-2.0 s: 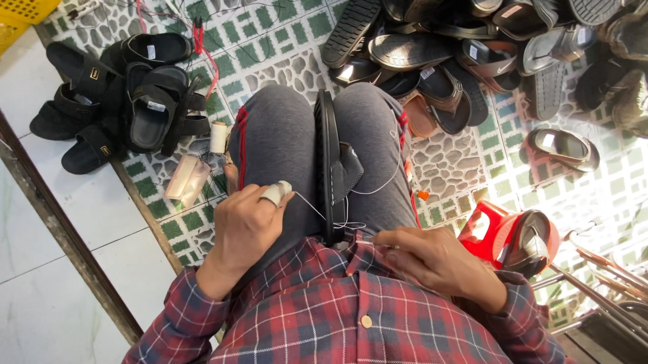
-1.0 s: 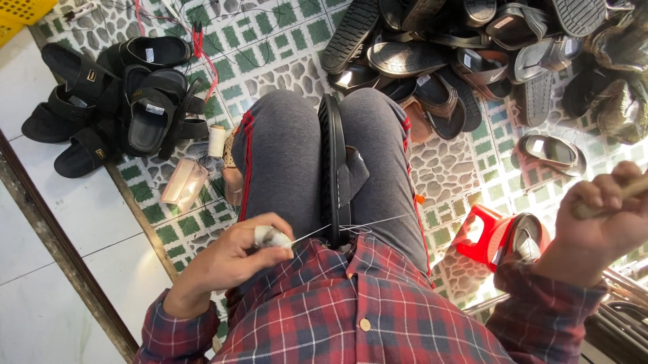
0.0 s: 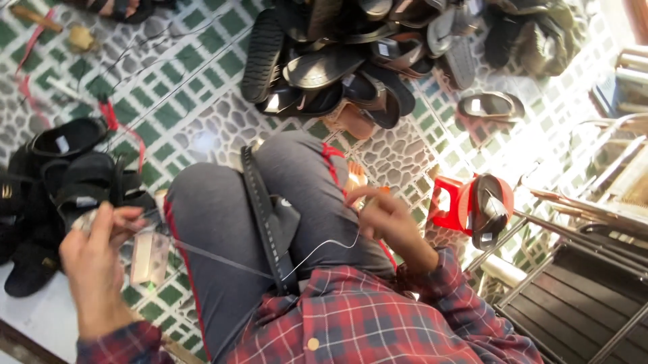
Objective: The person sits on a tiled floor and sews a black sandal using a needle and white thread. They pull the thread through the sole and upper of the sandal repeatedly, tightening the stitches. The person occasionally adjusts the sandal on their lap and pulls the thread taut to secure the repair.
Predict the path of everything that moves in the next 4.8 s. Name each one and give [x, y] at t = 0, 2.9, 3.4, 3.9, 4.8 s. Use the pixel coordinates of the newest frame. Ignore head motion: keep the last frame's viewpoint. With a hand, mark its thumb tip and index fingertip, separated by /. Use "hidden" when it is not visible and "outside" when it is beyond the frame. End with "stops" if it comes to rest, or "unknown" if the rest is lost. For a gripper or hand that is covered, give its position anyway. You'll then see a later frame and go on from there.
red thread snips: [107, 111] [117, 124] [103, 136] [83, 152] [337, 275]
white sewing thread: [294, 269] hidden hidden hidden [287, 283]
left hand: [111, 206]/[125, 219] [151, 131]/[158, 132] [156, 141]/[163, 143] [128, 146]/[124, 155] [274, 260]/[267, 254]

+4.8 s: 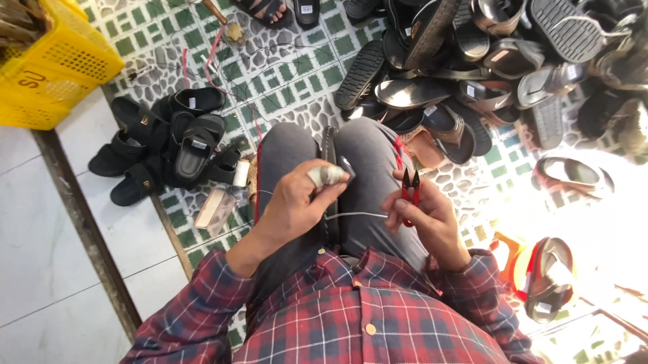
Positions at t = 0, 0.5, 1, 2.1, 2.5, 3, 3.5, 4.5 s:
black thong sandal with white logo: [330, 182] [330, 182] [330, 182] [330, 182] [330, 182] [344, 183] stops
red thread snips: [409, 196] [385, 239] [359, 224] [371, 229] [378, 222] [358, 217] [362, 233] [363, 214]
white sewing thread: [354, 213] [367, 205] [359, 198] [369, 205] hidden hidden hidden hidden
left hand: [350, 190]/[346, 184] [346, 209]/[335, 205] [332, 198]/[332, 201] [356, 184]/[354, 179] [325, 239]/[314, 234] [337, 249]/[314, 236] [340, 249]/[300, 233] [340, 236]/[330, 231]
right hand: [397, 205]/[394, 173] [372, 245]/[364, 219] [343, 229]/[341, 213] [354, 237]/[350, 227] [374, 232]/[368, 212] [360, 216]/[350, 207] [349, 213]/[338, 210] [358, 221]/[348, 206]

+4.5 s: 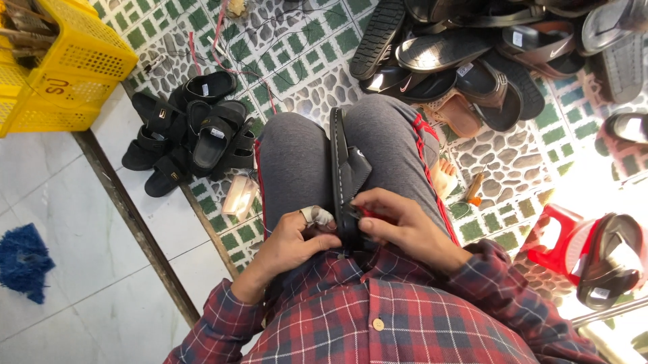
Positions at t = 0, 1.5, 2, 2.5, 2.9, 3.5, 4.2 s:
black thong sandal with white logo: [345, 178] [324, 183] [254, 162] [250, 157] [257, 144] [256, 157] [271, 152]
red thread snips: [367, 213] [357, 221] [304, 222] [288, 214] [295, 197] [318, 153] [324, 149]
left hand: [343, 238]/[334, 231] [344, 249]/[324, 208] [287, 235]/[254, 202] [281, 231]/[256, 199] [273, 214]/[258, 197] [257, 219]/[236, 201] [250, 210]/[232, 194]
right hand: [360, 223]/[351, 205] [336, 228]/[335, 195] [291, 234]/[272, 188] [278, 226]/[258, 184] [284, 197]/[270, 186] [305, 164]/[303, 162] [305, 163]/[304, 137]

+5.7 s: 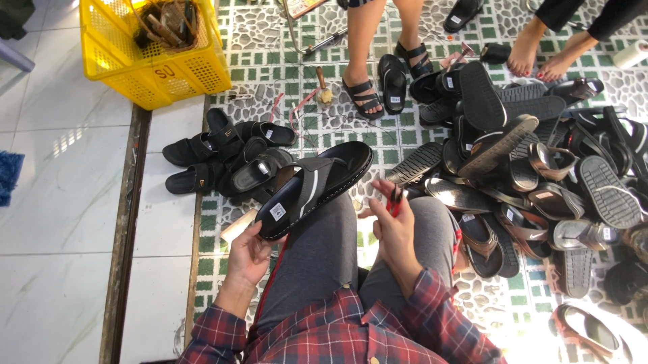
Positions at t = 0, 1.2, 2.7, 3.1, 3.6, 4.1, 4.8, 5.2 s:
black thong sandal with white logo: [313, 189] [374, 224] [370, 234] stops
red thread snips: [394, 201] [443, 282] [396, 285] [394, 283] [409, 289] [397, 293] [424, 290] [381, 295]
white sewing thread: hidden [389, 255] [368, 261] [369, 260] [370, 262] [371, 267] [355, 246] hidden
left hand: [260, 222]/[269, 225] [340, 226]/[340, 211] [382, 277]/[378, 282] [384, 278]/[380, 283] [381, 282]/[377, 285] [382, 297]/[382, 297] [367, 269]/[371, 264] [316, 236]/[296, 251]
right hand: [371, 203]/[380, 182] [408, 278]/[418, 271] [399, 295]/[400, 278] [396, 288]/[396, 282] [410, 294]/[410, 293] [397, 296]/[397, 293] [406, 296]/[412, 282] [402, 279]/[404, 258]

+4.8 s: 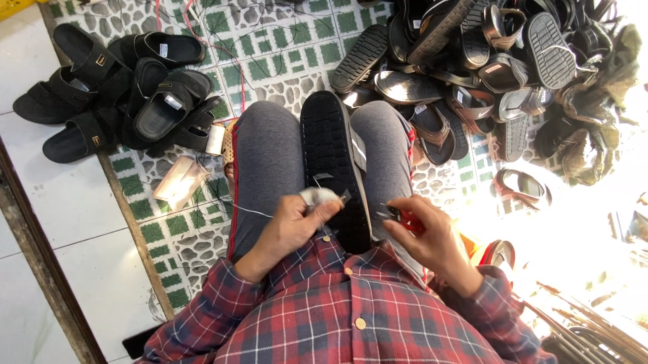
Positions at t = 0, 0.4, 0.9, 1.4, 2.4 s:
black thong sandal with white logo: [334, 170] [329, 172] [211, 208] [53, 218] [122, 208]
red thread snips: [401, 216] [358, 234] [302, 257] [371, 189] [409, 140]
left hand: [337, 211]/[339, 202] [266, 186]/[248, 209] [244, 207]/[251, 213] [68, 233]/[77, 218] [307, 184]/[305, 178]
right hand: [384, 228]/[386, 211] [373, 207]/[371, 182] [288, 272]/[269, 253] [351, 192]/[346, 184] [405, 141]/[410, 129]

